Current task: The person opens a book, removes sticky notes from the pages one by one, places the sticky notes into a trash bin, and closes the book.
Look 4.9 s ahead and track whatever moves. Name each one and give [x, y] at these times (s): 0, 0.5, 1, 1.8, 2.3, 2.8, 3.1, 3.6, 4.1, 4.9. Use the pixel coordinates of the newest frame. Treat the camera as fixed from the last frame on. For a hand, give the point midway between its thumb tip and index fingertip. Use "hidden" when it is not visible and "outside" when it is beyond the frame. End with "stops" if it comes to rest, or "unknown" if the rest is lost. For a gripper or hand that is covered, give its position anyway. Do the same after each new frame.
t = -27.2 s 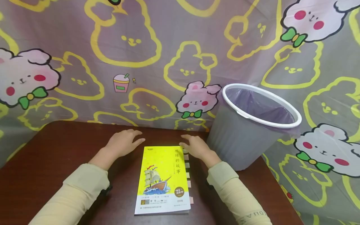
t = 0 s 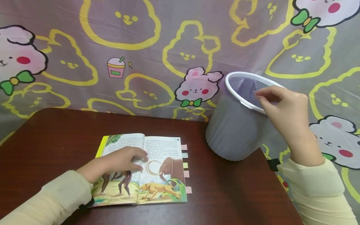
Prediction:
left hand: [145, 167] [143, 165] [145, 167] [147, 156] [152, 153] [156, 141] [154, 144] [144, 143] [124, 135] [127, 152]
right hand: [258, 95] [193, 126] [183, 144] [182, 141] [174, 132] [158, 126] [153, 127] [161, 127] [178, 139] [177, 150]

